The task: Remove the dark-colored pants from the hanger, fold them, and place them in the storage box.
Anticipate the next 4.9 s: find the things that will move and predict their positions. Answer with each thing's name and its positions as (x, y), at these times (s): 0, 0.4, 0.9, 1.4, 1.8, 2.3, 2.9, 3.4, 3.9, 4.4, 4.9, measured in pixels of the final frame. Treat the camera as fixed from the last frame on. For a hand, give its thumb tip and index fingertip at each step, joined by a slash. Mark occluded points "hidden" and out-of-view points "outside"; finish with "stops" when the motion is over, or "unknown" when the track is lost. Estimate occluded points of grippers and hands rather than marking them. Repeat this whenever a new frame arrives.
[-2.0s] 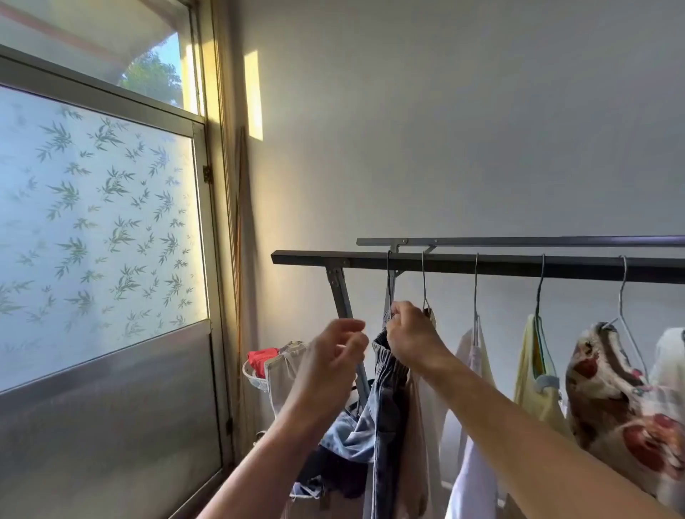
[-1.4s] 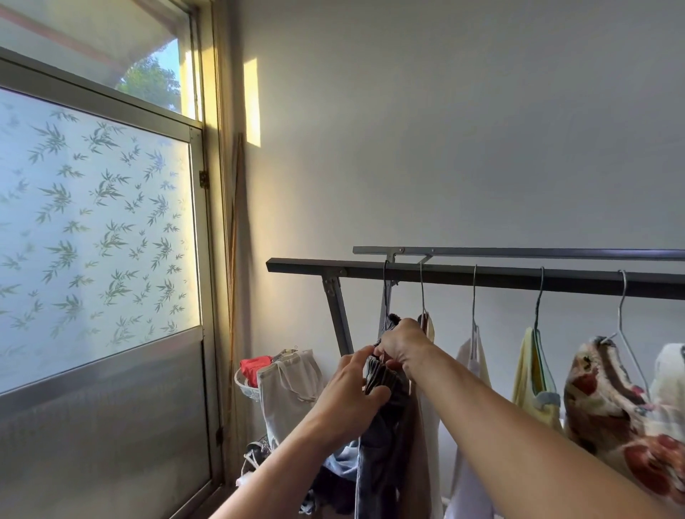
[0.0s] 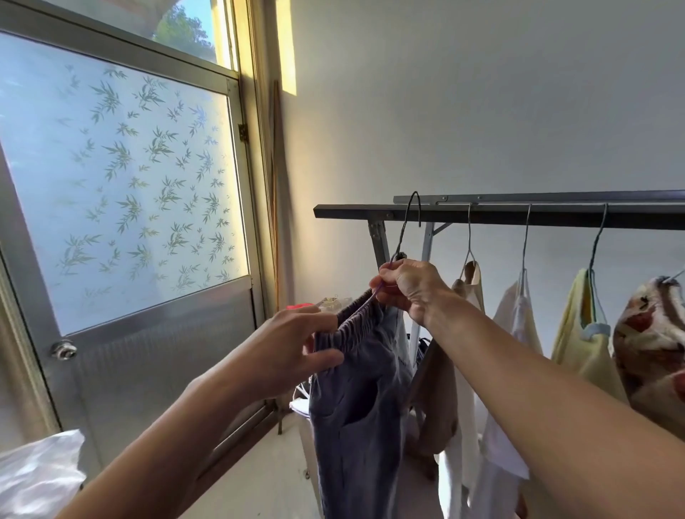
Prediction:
dark denim pants: (359, 412) (335, 421) (332, 417) (291, 416) (280, 420) (311, 444) (306, 450) (290, 451) (292, 462) (293, 476) (305, 440)
black wire hanger: (391, 273) (379, 281) (363, 272) (410, 268) (420, 279) (426, 291) stops
left hand: (345, 352)/(335, 355) (312, 349)/(300, 352) (301, 350)/(298, 349) (290, 359)/(280, 353) (276, 347)/(263, 343) (289, 326)/(290, 324) (286, 383)/(264, 317) (218, 358)/(220, 359) (243, 334)/(231, 344) (278, 290)/(320, 319) (301, 353)/(294, 344)
right hand: (381, 274)/(381, 271) (372, 274)/(364, 275) (366, 245)/(362, 246) (410, 246)/(403, 245) (430, 265)/(414, 261) (348, 292)/(356, 268) (318, 313)/(313, 321) (329, 306)/(336, 319) (334, 323)/(345, 338) (281, 318)/(302, 309) (337, 283)/(330, 290)

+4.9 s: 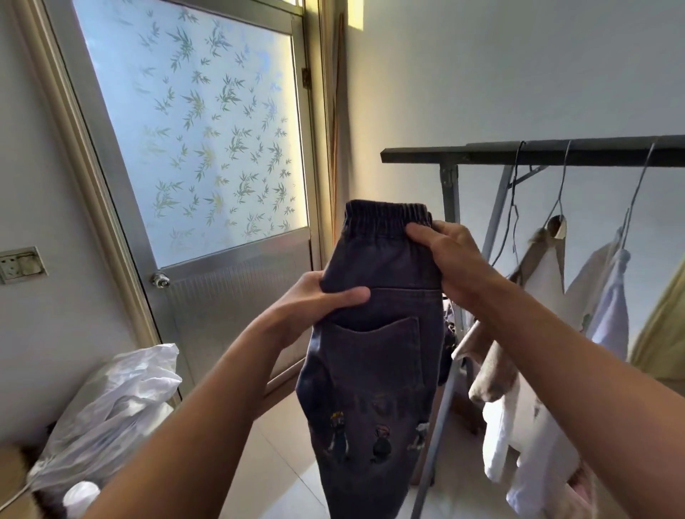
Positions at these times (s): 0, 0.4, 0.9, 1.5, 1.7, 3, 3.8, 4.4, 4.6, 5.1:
dark denim pants: (372, 364) (388, 362) (382, 372) (379, 387) (377, 392) (366, 378) (374, 368) (335, 398) (351, 364) (370, 365)
left hand: (370, 288)/(361, 282) (373, 258)/(381, 271) (356, 269)/(357, 250) (301, 306)/(337, 315) (319, 359)/(340, 328) (335, 281)/(329, 273) (321, 284)/(323, 286) (340, 267)/(326, 271) (346, 246)/(332, 259) (288, 309)/(288, 311)
right hand: (408, 224)/(400, 231) (459, 219)/(428, 236) (416, 309)/(404, 297) (412, 284)/(399, 271) (416, 280)/(402, 266) (408, 294)/(410, 273) (424, 274)/(423, 274) (363, 322)/(365, 313) (329, 367)/(351, 323) (388, 309)/(382, 307)

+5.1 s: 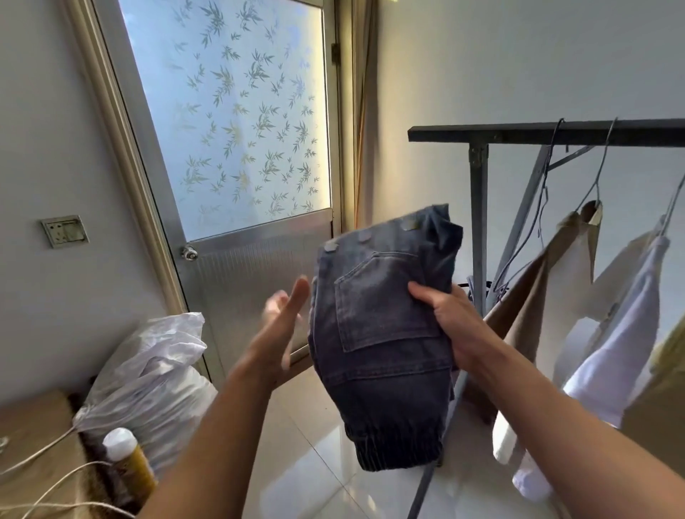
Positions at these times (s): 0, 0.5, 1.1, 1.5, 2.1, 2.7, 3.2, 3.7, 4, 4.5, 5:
dark denim pants: (385, 337) (393, 346) (402, 365) (442, 369) (525, 419) (430, 434) (360, 421) (369, 501) outside outside outside
left hand: (309, 276)/(308, 282) (353, 328)/(367, 328) (352, 324)/(342, 279) (347, 318)/(346, 297) (377, 355)/(415, 378) (329, 391)/(354, 383) (345, 406)/(320, 419) (338, 494)/(341, 512) outside outside outside
right hand: (406, 285)/(400, 282) (411, 282)/(396, 289) (419, 329)/(423, 283) (434, 331)/(443, 314) (419, 428)/(426, 401) (404, 364)/(386, 380) (361, 410)/(361, 426) (390, 493)/(391, 513) outside outside outside

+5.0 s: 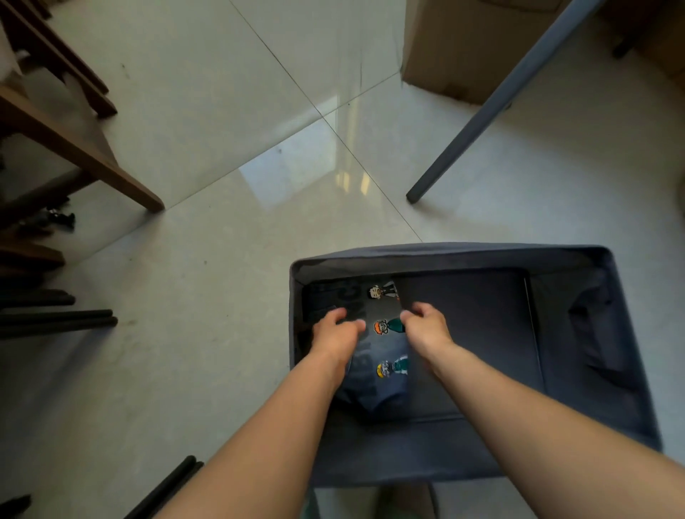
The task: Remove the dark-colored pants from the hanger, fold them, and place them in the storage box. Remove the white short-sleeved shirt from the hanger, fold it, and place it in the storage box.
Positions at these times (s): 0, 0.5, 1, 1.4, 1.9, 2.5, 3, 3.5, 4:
left hand: (365, 324)/(348, 310) (376, 215)/(380, 205) unknown
right hand: (402, 313)/(410, 305) (457, 225)/(406, 252) unknown

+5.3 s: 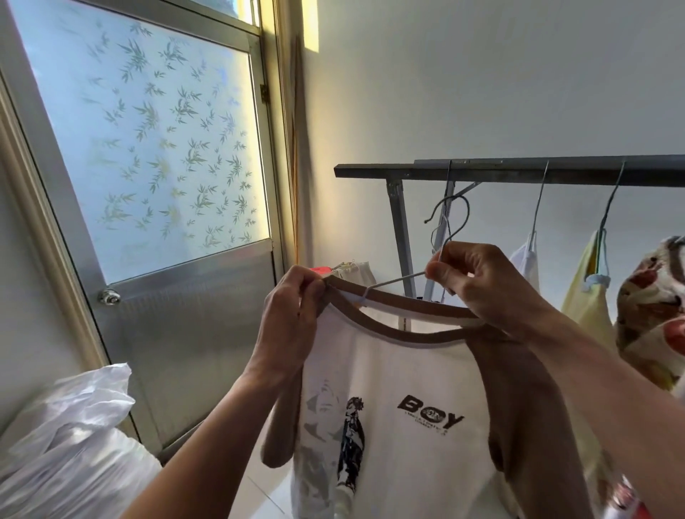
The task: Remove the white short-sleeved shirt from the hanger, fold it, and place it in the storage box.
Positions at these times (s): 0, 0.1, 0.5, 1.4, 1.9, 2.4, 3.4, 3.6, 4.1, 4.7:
white T-shirt with brown sleeves: (407, 417) (402, 412) (410, 418) (357, 383) (331, 372) (298, 393) (310, 355) (308, 358) (290, 385) (289, 417)
light gray wire hanger: (439, 280) (442, 284) (409, 306) (349, 273) (321, 264) (377, 254) (432, 228) (433, 240) stops
left hand: (319, 280)/(324, 289) (316, 279)/(320, 288) (371, 272)/(371, 282) (311, 241)/(315, 248) (275, 239)/(281, 245) (270, 258)/(273, 264) (309, 244)/(312, 250) (307, 239)/(310, 246) (316, 250)/(318, 258) (243, 324)/(251, 313)
right hand: (424, 267)/(427, 280) (430, 268)/(432, 281) (387, 283)/(401, 298) (421, 281)/(416, 284) (419, 301)/(417, 283) (470, 224)/(479, 238) (423, 214)/(425, 221) (415, 227)/(420, 237) (311, 319)/(305, 312) (364, 301)/(353, 309)

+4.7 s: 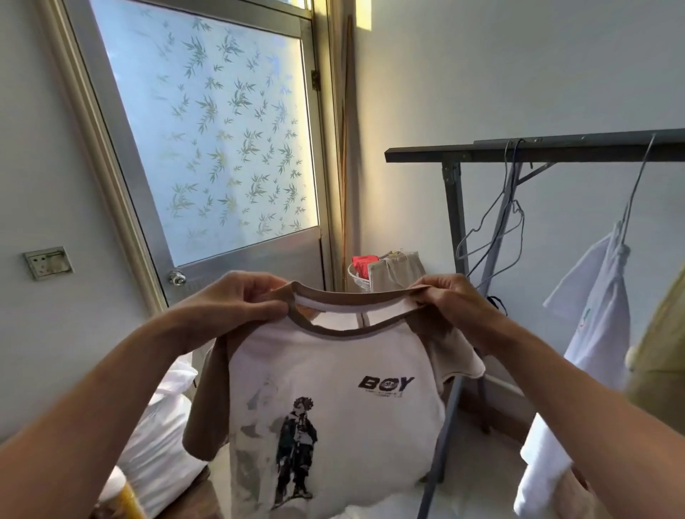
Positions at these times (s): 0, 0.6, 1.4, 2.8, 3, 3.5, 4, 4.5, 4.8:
white T-shirt with brown sleeves: (334, 407) (358, 416) (352, 412) (370, 406) (359, 412) (339, 380) (359, 373) (357, 392) (349, 397)
left hand: (291, 312)/(299, 302) (289, 326)/(297, 309) (297, 291)/(282, 303) (372, 280)/(360, 288) (377, 276)/(364, 287) (352, 251)/(320, 267) (329, 240)/(313, 273) (373, 232)/(354, 270) (356, 243)/(345, 264)
right hand: (415, 294)/(403, 303) (398, 298)/(402, 307) (393, 280)/(405, 296) (371, 284)/(362, 289) (390, 321)/(379, 307) (415, 343)/(405, 353) (440, 288)/(443, 311) (383, 309)/(369, 346) (354, 357)/(353, 364)

